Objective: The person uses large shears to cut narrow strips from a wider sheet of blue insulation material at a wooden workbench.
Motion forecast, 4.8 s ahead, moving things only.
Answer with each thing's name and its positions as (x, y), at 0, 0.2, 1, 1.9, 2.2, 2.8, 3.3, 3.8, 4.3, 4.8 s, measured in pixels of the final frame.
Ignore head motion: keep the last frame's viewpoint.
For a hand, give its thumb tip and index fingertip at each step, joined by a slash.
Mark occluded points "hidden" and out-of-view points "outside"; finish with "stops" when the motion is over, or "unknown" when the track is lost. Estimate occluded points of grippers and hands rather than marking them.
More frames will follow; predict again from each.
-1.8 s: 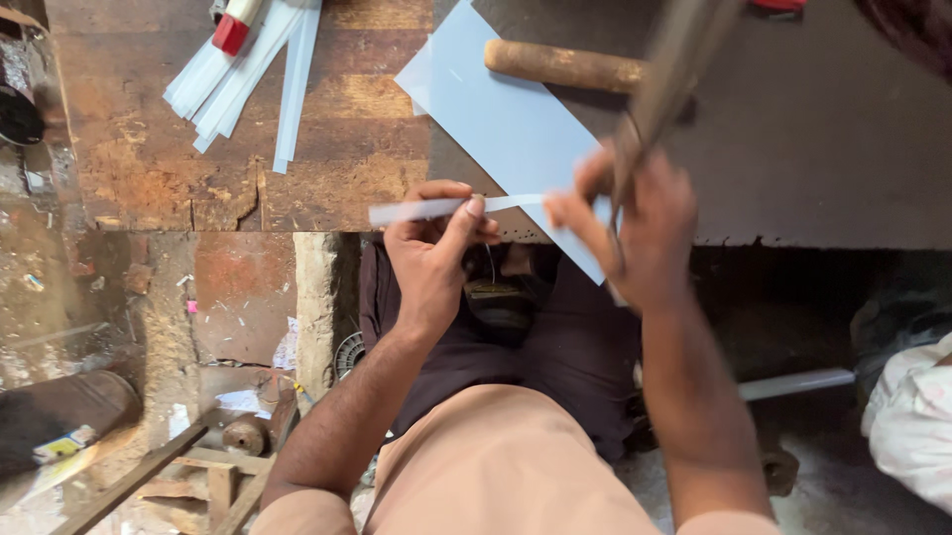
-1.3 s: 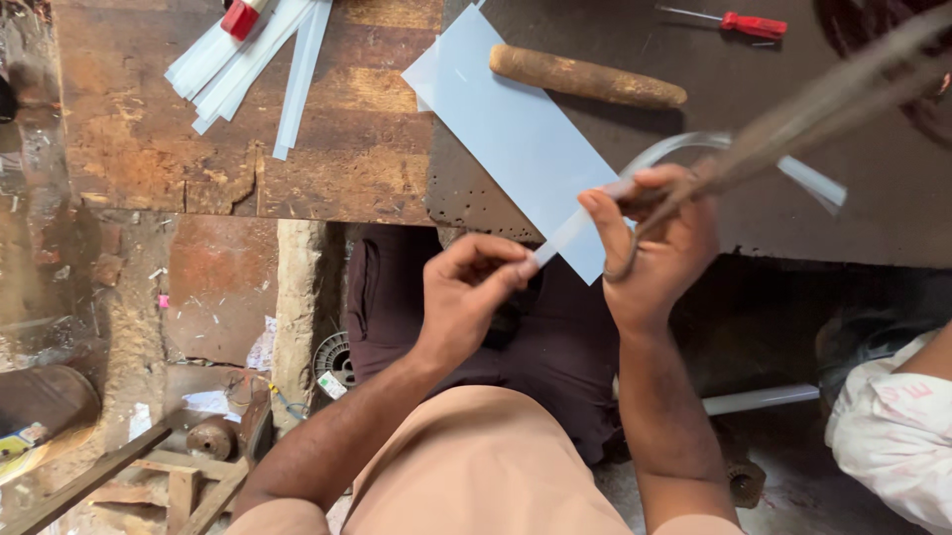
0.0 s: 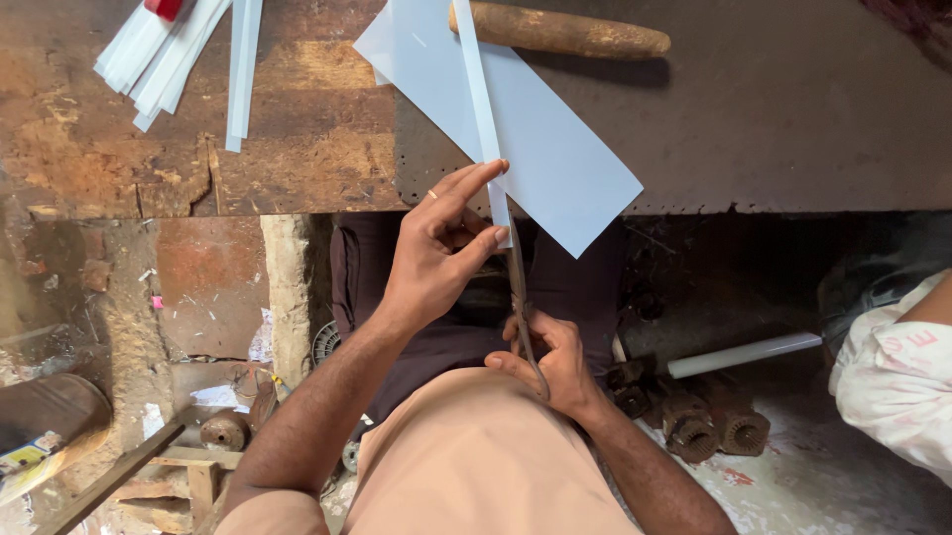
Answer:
large metal shears: (519, 297) (519, 298) (519, 301) (537, 285) (534, 282) (537, 278) (655, 266) (595, 264) (593, 109) (561, 332)
blue insulation sheet: (506, 122) (506, 122) (506, 122) (506, 122) (506, 122) (506, 122) (506, 122) (479, 124) (491, 138) (506, 111)
narrow insulation strip: (482, 111) (481, 111) (480, 114) (338, 50) (276, 28) hidden hidden hidden hidden hidden
thick wooden stick: (561, 33) (561, 33) (561, 33) (561, 33) (561, 33) (561, 33) (561, 33) (561, 33) outside (660, 71)
left hand: (502, 234)/(499, 164) (501, 231)/(496, 161) (503, 239)/(491, 160) (347, 146)/(338, 76) (271, 114)/(277, 59) (319, 37)/outside (546, 255)/(551, 229) (489, 242)/(486, 227) (473, 251)/(471, 214) (496, 232)/(493, 202)
right hand: (487, 361)/(510, 343) (489, 357)/(515, 348) (499, 368)/(510, 347) (500, 335)/(516, 328) (497, 333)/(513, 326) (499, 329)/(513, 322) (573, 288)/(587, 290) (541, 310)/(552, 305) (572, 147)/(570, 165) (529, 381)/(535, 385)

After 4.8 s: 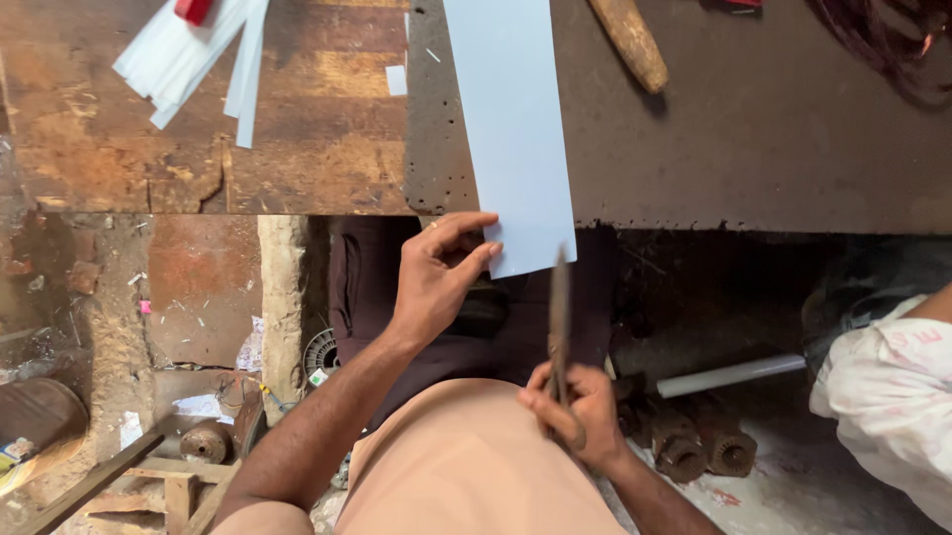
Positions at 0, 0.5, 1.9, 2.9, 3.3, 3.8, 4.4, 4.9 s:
large metal shears: (558, 345) (520, 337) stops
blue insulation sheet: (512, 126) (534, 152) (526, 160) (540, 171) (531, 170) (542, 178) (530, 176) (529, 177)
left hand: (497, 244)/(494, 215) (517, 260)/(513, 204) (505, 279)/(499, 217) (508, 266)/(500, 199) (505, 272)/(497, 205) (509, 266)/(505, 202) (505, 276)/(496, 207) (505, 277)/(497, 212)
right hand: (526, 393)/(531, 397) (493, 397)/(509, 383) (489, 381)/(508, 378) stops

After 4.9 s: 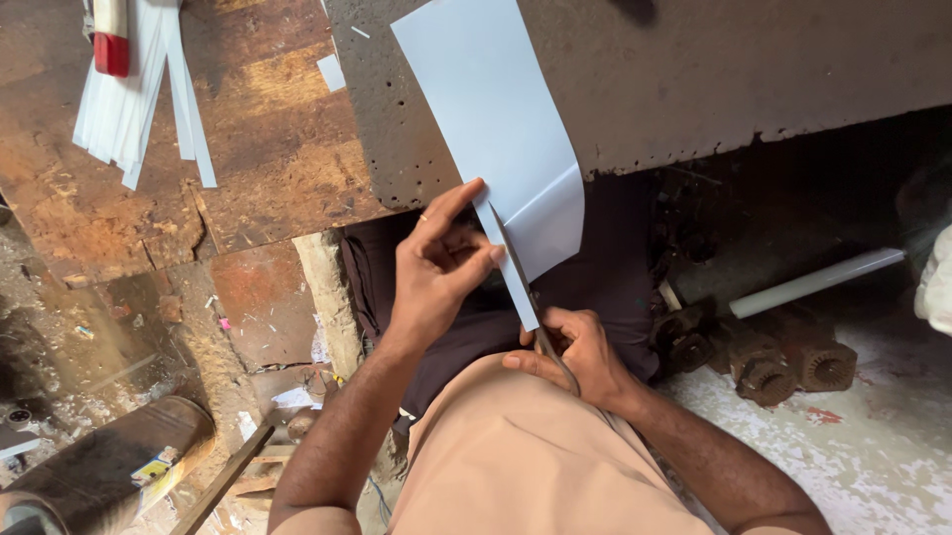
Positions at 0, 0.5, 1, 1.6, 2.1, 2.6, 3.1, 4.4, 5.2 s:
large metal shears: (533, 305) (533, 303) (534, 298) (535, 295) (532, 291) (534, 293) (539, 289) (539, 279) (539, 266)
blue insulation sheet: (498, 137) (511, 146) (513, 145) (526, 152) (513, 138) (512, 145) (532, 150) (545, 157) (551, 156)
left hand: (499, 252)/(478, 182) (502, 249)/(477, 172) (511, 260)/(485, 181) (506, 242)/(479, 154) (508, 249)/(474, 161) (508, 254)/(476, 172) (510, 246)/(478, 155) (505, 237)/(469, 144) (510, 246)/(481, 151)
right hand: (509, 363)/(533, 352) (509, 366)/(530, 345) (514, 359)/(532, 342) (512, 363)/(530, 340) (513, 359)/(533, 346) (512, 353)/(537, 346) (515, 357)/(534, 334) (510, 344)/(534, 326) (511, 335)/(540, 328)

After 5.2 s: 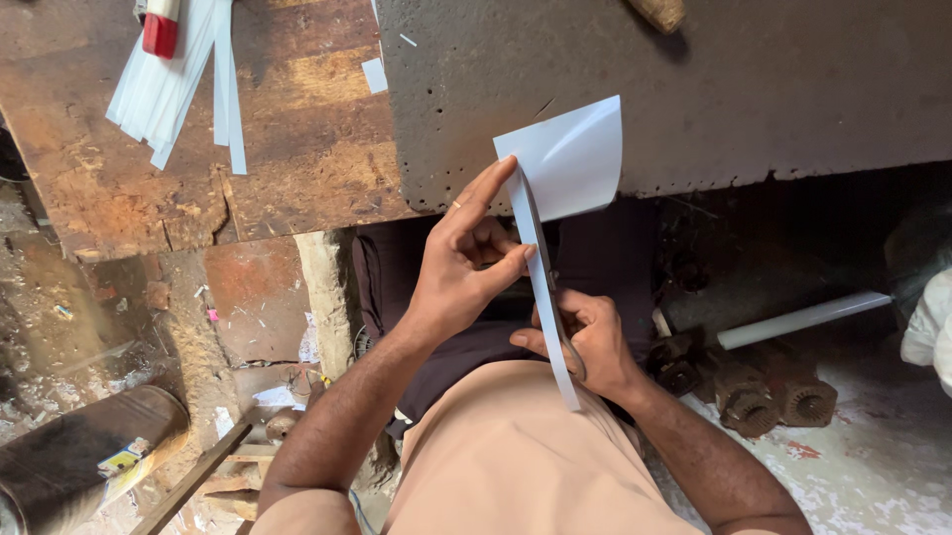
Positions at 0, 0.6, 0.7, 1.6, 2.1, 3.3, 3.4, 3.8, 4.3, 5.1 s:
large metal shears: (549, 275) (546, 268) (547, 266) (503, 124) (535, 81) (543, 76) (553, 71) (685, 111) (580, 277) (551, 311)
blue insulation sheet: (570, 171) (570, 176) (569, 174) (532, 110) (534, 110) (534, 110) (534, 110) (529, 99) (515, 106) (546, 102)
narrow insulation strip: hidden hidden hidden (481, 147) outside hidden hidden hidden hidden hidden
left hand: (527, 252)/(508, 159) (529, 270)/(502, 161) (528, 271)/(504, 161) (477, 141)/outside (242, 36)/(217, 20) (435, 206)/(434, 199) (503, 243)/(497, 233) (528, 249)/(527, 212) (520, 234)/(513, 178) (528, 225)/(519, 154)
right hand: (517, 340)/(545, 336) (514, 332)/(541, 324) (513, 331)/(537, 320) (473, 210)/(484, 189) (489, 164)/(509, 168) (493, 156)/(510, 159) (501, 151)/(516, 157) (586, 192)/(594, 182) (541, 329)/(549, 324) (525, 375)/(540, 359)

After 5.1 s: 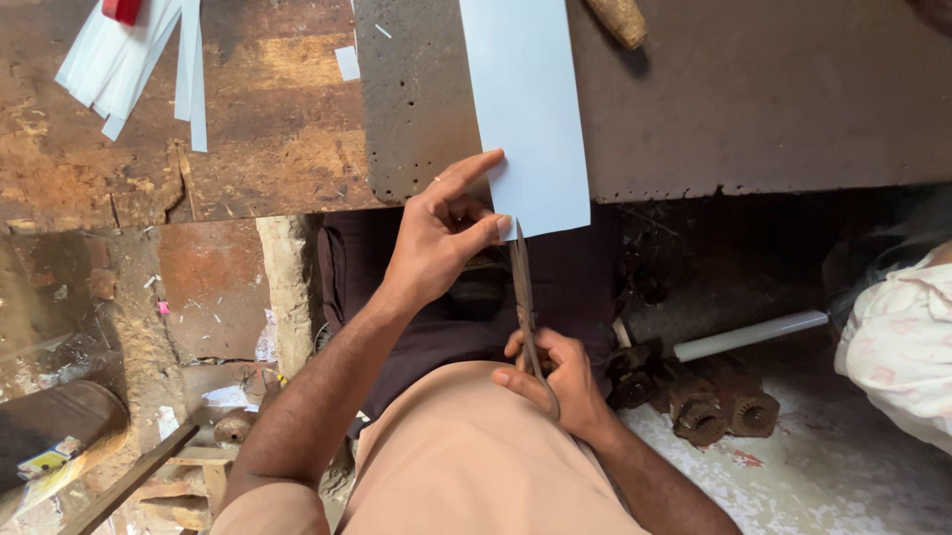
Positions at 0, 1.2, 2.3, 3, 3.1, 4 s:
blue insulation sheet: (528, 104) (524, 119) (529, 134) stops
left hand: (506, 225)/(499, 153) (504, 231)/(498, 160) (507, 230)/(498, 161) (514, 242)/(507, 164) stops
right hand: (497, 375)/(513, 361) (492, 363)/(513, 360) stops

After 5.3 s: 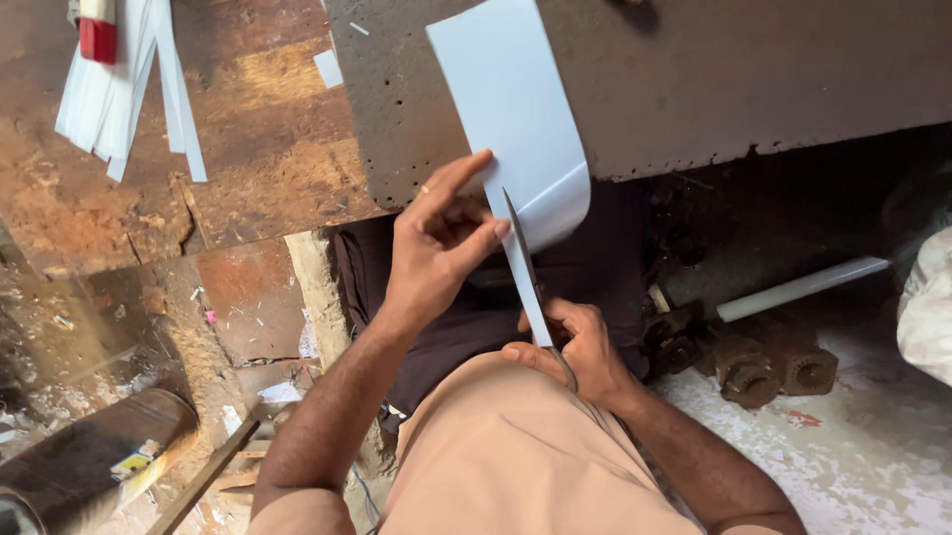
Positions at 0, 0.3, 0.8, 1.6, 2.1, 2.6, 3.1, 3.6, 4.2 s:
large metal shears: (535, 290) (538, 289) (536, 285) (536, 279) (538, 277) (537, 269) (536, 260) (532, 242) (509, 172)
blue insulation sheet: (516, 126) (521, 129) (522, 127) (529, 125) (528, 123) (533, 137) (541, 145) (546, 149) (516, 112)
left hand: (508, 231)/(489, 151) (513, 234)/(483, 140) (510, 236)/(482, 142) (511, 235)/(482, 135) (496, 209)/(466, 111) (509, 230)/(480, 130) (511, 248)/(479, 139) (514, 267)/(474, 140) (485, 215)/(422, 59)
right hand: (508, 353)/(529, 338) (509, 356)/(530, 336) (510, 351)/(532, 339) (511, 348)/(531, 328) (508, 348)/(536, 340) (505, 336)/(533, 329) (502, 327)/(532, 317) (500, 318)/(516, 290) (471, 255)/(485, 225)

